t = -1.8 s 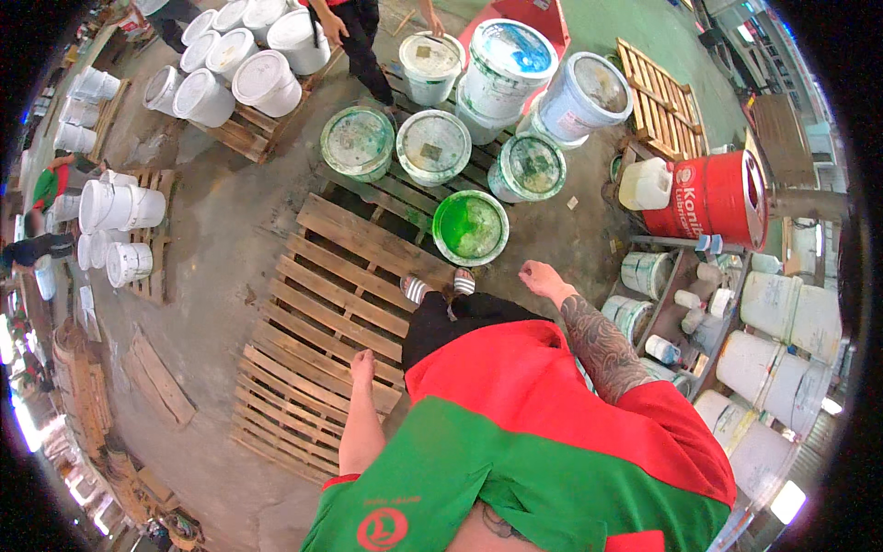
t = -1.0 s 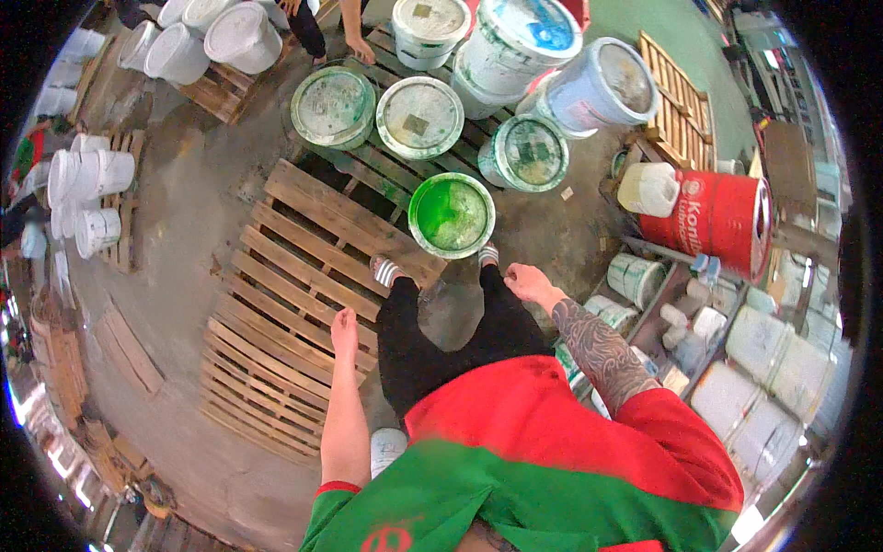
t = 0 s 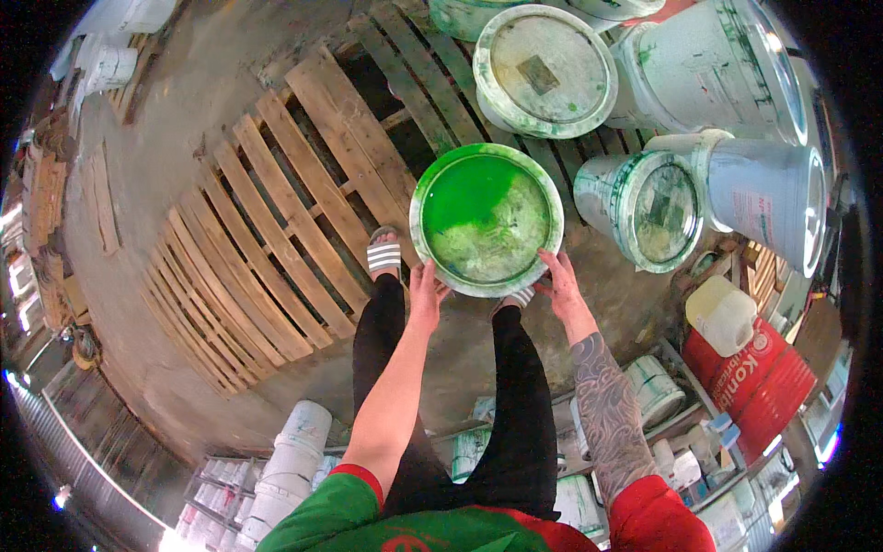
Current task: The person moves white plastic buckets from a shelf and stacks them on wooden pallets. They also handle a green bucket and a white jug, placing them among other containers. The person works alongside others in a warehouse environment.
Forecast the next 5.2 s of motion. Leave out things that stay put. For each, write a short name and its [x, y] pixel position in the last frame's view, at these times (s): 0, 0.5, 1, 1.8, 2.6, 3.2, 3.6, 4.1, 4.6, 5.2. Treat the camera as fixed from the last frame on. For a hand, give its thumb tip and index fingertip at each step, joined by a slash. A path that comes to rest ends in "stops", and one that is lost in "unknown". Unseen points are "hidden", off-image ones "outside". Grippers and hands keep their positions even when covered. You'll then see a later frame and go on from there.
white bucket with bright green lid: [486, 219] [478, 191] [514, 236] [515, 240] [502, 236] [504, 236] [506, 234] [519, 241] stops
left hand: [429, 260]/[433, 260] [421, 237]/[426, 239] [441, 271]/[460, 272] [418, 226]/[433, 229] [423, 207]/[431, 213] [435, 187]/[446, 198] [436, 202]/[439, 195] [439, 208]/[440, 207] [419, 308]/[406, 293] [402, 377]/[388, 359]
right hand: [544, 251]/[546, 251] [538, 218]/[540, 224] [589, 252]/[569, 255] [588, 257]/[568, 253] [579, 263]/[557, 265] [575, 283]/[560, 284] [568, 289]/[579, 282] [549, 230]/[572, 189] [523, 264]/[528, 242] [516, 290]/[524, 269]

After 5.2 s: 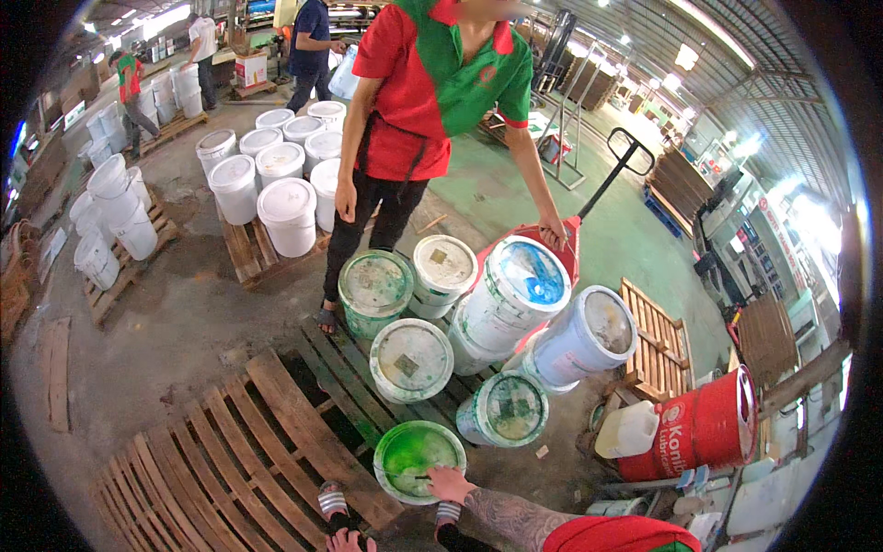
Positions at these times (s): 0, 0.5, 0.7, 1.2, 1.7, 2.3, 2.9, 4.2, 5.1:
white bucket with bright green lid: [419, 461] [421, 461] [420, 462] [408, 460] [396, 456] [396, 455] stops
small white jug with red cap: [659, 538] [659, 538] [659, 538] [659, 538] [659, 538] [659, 538] [659, 538] [694, 522] [705, 528]
left hand: [371, 542]/[358, 535] [370, 543]/[356, 539] [369, 543]/[356, 540] [362, 536]/[350, 536] [360, 519]/[347, 517] [393, 486]/[397, 489] [440, 504]/[431, 509] [599, 499]/[599, 492] [605, 500]/[605, 493]
right hand: [429, 486]/[430, 474] [422, 476]/[428, 471] [419, 488]/[423, 482] [415, 493]/[413, 482] [399, 501]/[402, 491] [404, 491]/[407, 483] [620, 548]/[620, 548] [679, 526]/[685, 531] [690, 537]/[690, 547]

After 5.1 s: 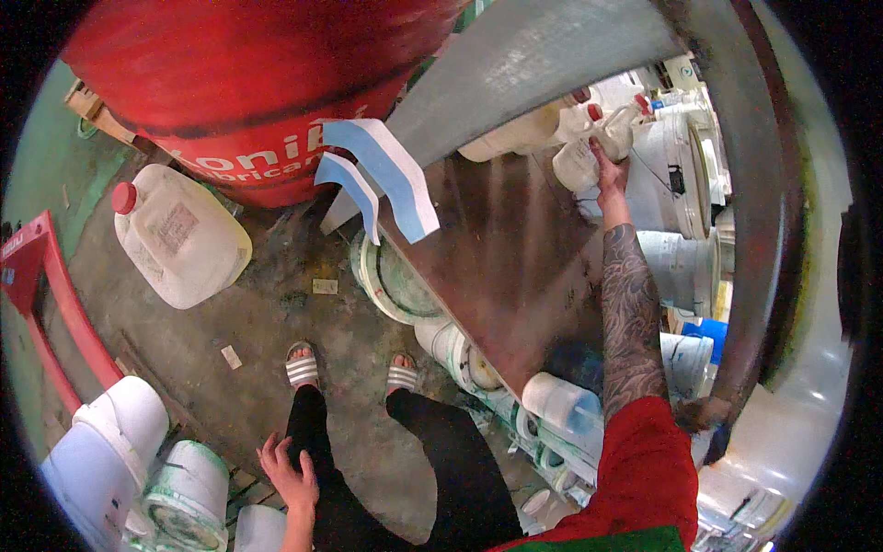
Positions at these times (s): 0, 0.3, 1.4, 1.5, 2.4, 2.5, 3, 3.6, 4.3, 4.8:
white bucket with bright green lid: [259, 530] [259, 530] [259, 530] [259, 530] [259, 530] [259, 530] [259, 530] [259, 530] [275, 544] outside
small white jug with red cap: [617, 131] [583, 131] [602, 137] [602, 137] [602, 137] [602, 137] hidden hidden hidden hidden
clear bottle with blue label and white base: [563, 406] [563, 406] [567, 402] [564, 402] [466, 174] [468, 179] [436, 178] stops
dark bottle with red cap: [575, 367] [577, 367] [581, 367] [585, 367] [530, 190] [526, 186] [509, 203] stops
left hand: [304, 455]/[289, 443] [299, 451]/[282, 438] [565, 430]/[585, 392] [565, 422]/[585, 385] [470, 202]/[441, 141] [471, 198]/[436, 146] [392, 427]/[389, 416] outside outside outside
right hand: [590, 145]/[611, 147] [579, 131]/[596, 125] [630, 381]/[635, 377] [627, 373]/[631, 371] [579, 179]/[595, 171] [570, 165]/[585, 157] [518, 252]/[542, 230] outside outside outside

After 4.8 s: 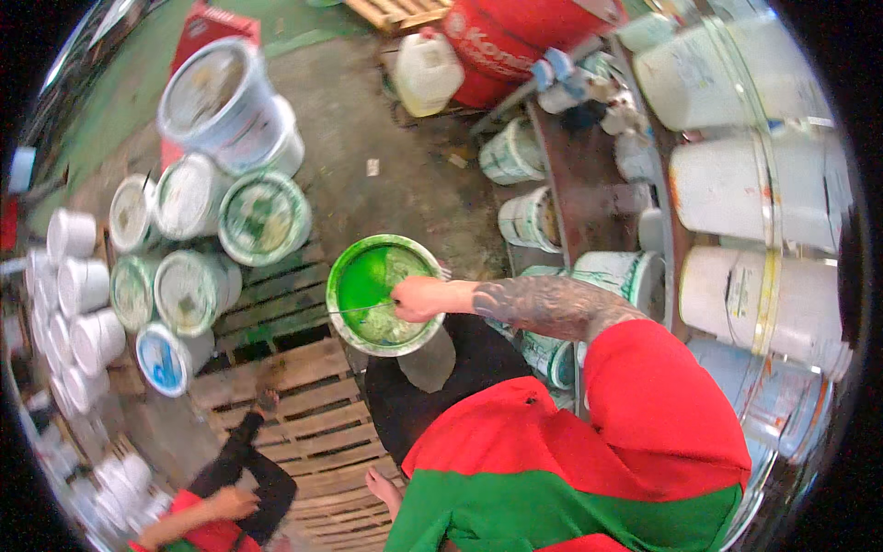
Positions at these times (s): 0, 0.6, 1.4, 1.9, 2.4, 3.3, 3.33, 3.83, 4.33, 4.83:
white bucket with bright green lid: [386, 294] [605, 205] [617, 204] [624, 202] [611, 197] [604, 193] [604, 193] [604, 193] hidden hidden
left hand: [371, 467]/[373, 469] [347, 376]/[344, 382] [455, 192]/[440, 185] [605, 184]/[588, 175] [617, 208]/[599, 192] [362, 351]/[363, 359] [362, 353]/[364, 361] [277, 272]/[278, 274] [337, 324]/[344, 329] [297, 302]/[303, 306]
right hand: [402, 313]/[409, 308] [625, 211]/[626, 219] [575, 228]/[575, 236] [614, 235]/[605, 237] [625, 255]/[609, 256] [523, 159]/[519, 159] [515, 160]/[512, 159] [473, 158]/[475, 158] [447, 125]/[450, 126] [405, 112]/[407, 108]

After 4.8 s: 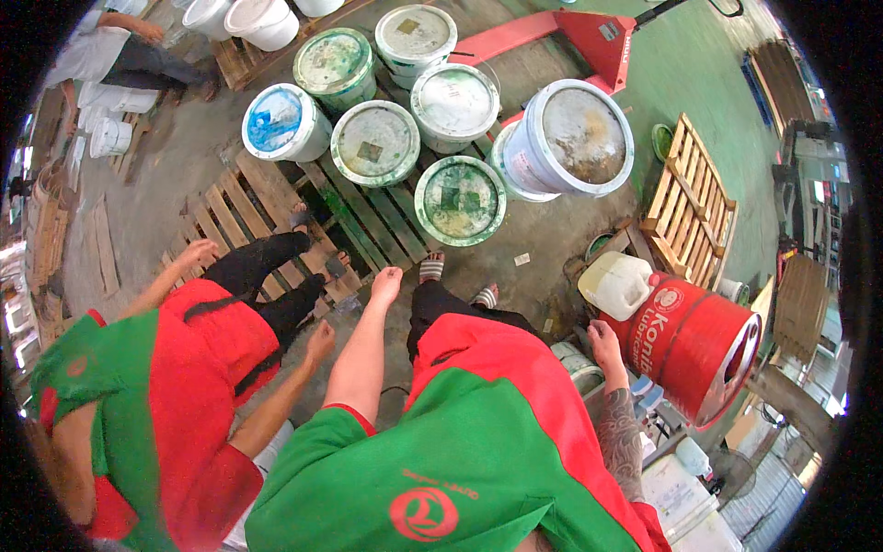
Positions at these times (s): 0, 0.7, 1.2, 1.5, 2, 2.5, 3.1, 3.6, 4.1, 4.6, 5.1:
left hand: [399, 270]/[395, 272] [393, 280]/[388, 282] [393, 335]/[389, 337] [404, 337]/[408, 336] [409, 351]/[417, 351] [393, 357]/[399, 355] [401, 309]/[403, 313] [385, 316]/[390, 315] [388, 312]/[393, 312] [392, 299]/[394, 298] [387, 301]/[394, 303]
right hand: [590, 328]/[593, 323] [580, 344]/[578, 343] [492, 288]/[493, 286] [438, 317]/[439, 316] [454, 315]/[456, 322] [429, 326]/[432, 329] [456, 290]/[457, 293] [432, 302]/[432, 304] [425, 298]/[425, 300] [427, 284]/[429, 286] [427, 287]/[426, 291]

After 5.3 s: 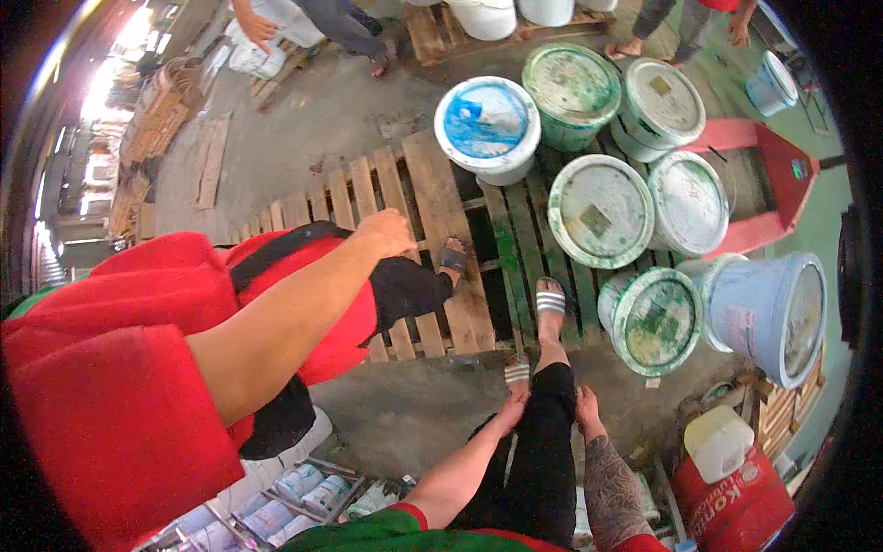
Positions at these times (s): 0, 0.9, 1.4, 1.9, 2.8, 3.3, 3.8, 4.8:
pale blue bucket with dirty lid: [770, 317] [770, 317] [770, 317] [770, 317] [770, 317] [770, 317] [768, 321] [725, 406]
left hand: [525, 389]/[527, 389] [415, 451]/[416, 450] [424, 464]/[427, 462] [412, 449]/[415, 449] [463, 415]/[462, 422] [716, 336]/[699, 335] [745, 300]/[736, 298] [664, 466]/[650, 437]
right hand: [577, 389]/[575, 390] [622, 430]/[627, 427] [617, 444]/[624, 437] [616, 469]/[622, 464] [634, 504]/[638, 500] [798, 371]/[789, 371] [807, 337]/[792, 347] [790, 396]/[773, 393]

